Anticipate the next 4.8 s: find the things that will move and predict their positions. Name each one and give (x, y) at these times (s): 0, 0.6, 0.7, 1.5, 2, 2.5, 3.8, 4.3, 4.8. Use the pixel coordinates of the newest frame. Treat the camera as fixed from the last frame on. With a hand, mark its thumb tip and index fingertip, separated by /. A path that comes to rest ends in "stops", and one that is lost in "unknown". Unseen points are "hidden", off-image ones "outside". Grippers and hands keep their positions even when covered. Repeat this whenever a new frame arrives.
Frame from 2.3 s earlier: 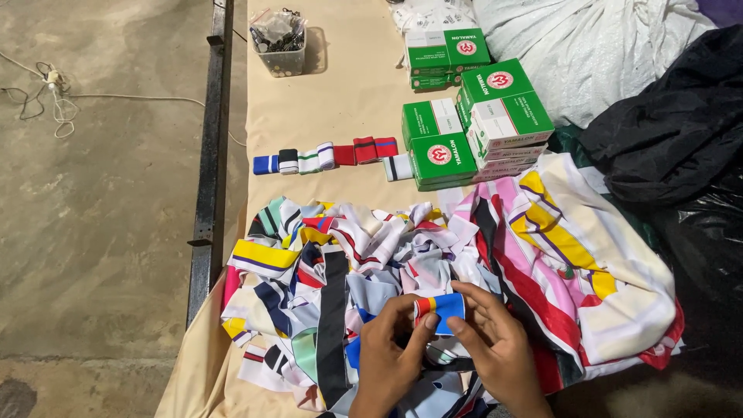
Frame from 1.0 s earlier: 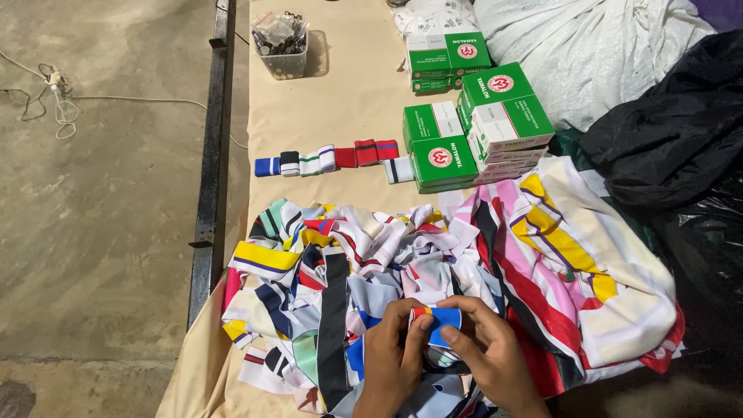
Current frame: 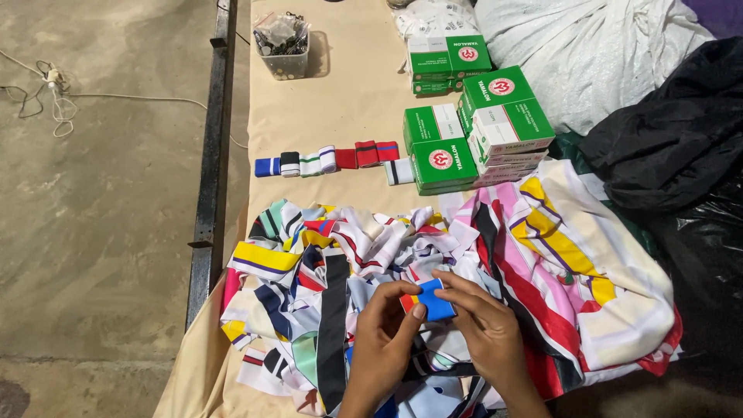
blue fabric strip with yellow and red stripes: (428, 302) (430, 306) (430, 307) (392, 219) (376, 191) (373, 178) stops
left hand: (421, 303)/(420, 293) (423, 301)/(424, 292) (425, 303)/(426, 290) (380, 224)/(382, 218) (367, 194)/(372, 182) (371, 187)/(369, 169) (365, 184)/(362, 174) stops
right hand: (447, 309)/(432, 292) (453, 312)/(438, 303) (445, 314)/(441, 303) (407, 222)/(406, 215) (386, 205)/(381, 192) (380, 197)/(379, 180) (376, 212)/(373, 195) stops

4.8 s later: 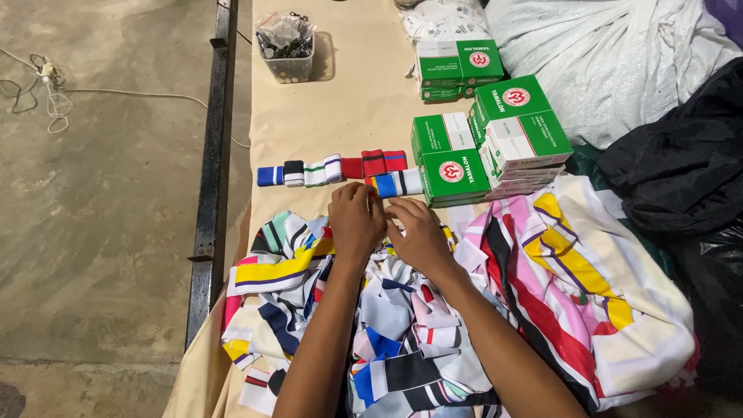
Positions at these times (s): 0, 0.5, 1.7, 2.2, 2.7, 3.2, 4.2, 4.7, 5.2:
white, black and red fabric strip: hidden hidden (468, 310) (463, 311) (459, 315) (427, 335) (427, 312) (425, 314) (432, 312)
left hand: (377, 197)/(374, 190) (406, 275)/(395, 260) (443, 322)/(426, 286) (444, 334)/(447, 332) (453, 339)/(451, 329) (397, 321)/(401, 337) outside unknown
right hand: (389, 223)/(384, 211) (417, 293)/(412, 264) (517, 294)/(501, 285) (482, 309)/(474, 282) (477, 304)/(467, 276) (454, 343)/(467, 342) (450, 290)/(449, 289) (449, 292)/(445, 289) (456, 296)/(453, 281)

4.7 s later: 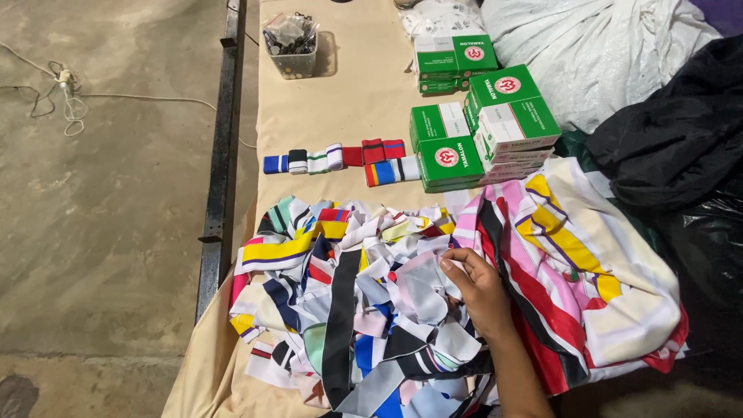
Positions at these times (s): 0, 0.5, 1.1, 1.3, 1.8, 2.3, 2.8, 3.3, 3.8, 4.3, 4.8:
white, black and red fabric strip: (423, 287) (430, 284) (452, 288) (447, 279) (435, 280) stops
right hand: (446, 265)/(443, 264) (452, 268)/(450, 255) (475, 295)/(462, 273) (466, 287)/(460, 297) (454, 293)/(453, 301) (451, 294)/(458, 300) (451, 298)/(459, 294) (462, 297)/(446, 284) (457, 304)/(451, 297) (462, 294)/(459, 282) (459, 294)/(457, 285)

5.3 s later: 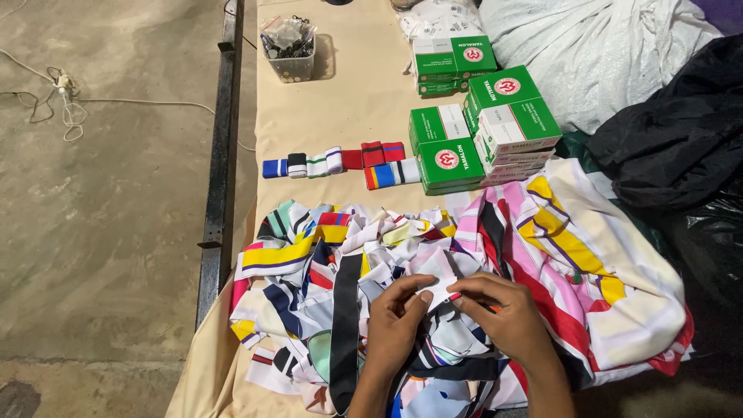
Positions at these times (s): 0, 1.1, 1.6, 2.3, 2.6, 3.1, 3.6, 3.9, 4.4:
left hand: (429, 293)/(436, 281) (432, 294)/(429, 286) (436, 297)/(428, 286) (429, 293)/(433, 286) (435, 297)/(437, 290) (441, 302)/(440, 289) (434, 302)/(437, 296) (440, 308)/(439, 290) (430, 298)/(436, 292)
right hand: (457, 300)/(450, 291) (447, 284)/(452, 281) (452, 285)/(453, 275) (454, 294)/(446, 276) (452, 297)/(447, 277) (452, 301)/(443, 292) (459, 305)/(447, 290) (461, 300)/(451, 291) (457, 296)/(451, 286)

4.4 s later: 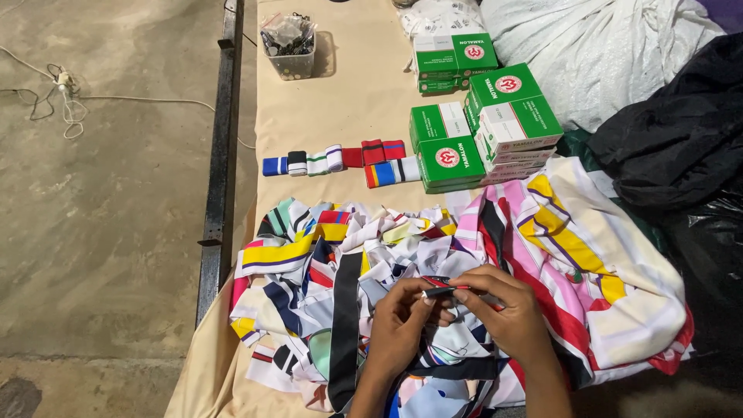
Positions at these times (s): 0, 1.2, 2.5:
left hand: (431, 296)/(437, 290) (437, 301)/(426, 278) (434, 307)/(433, 295)

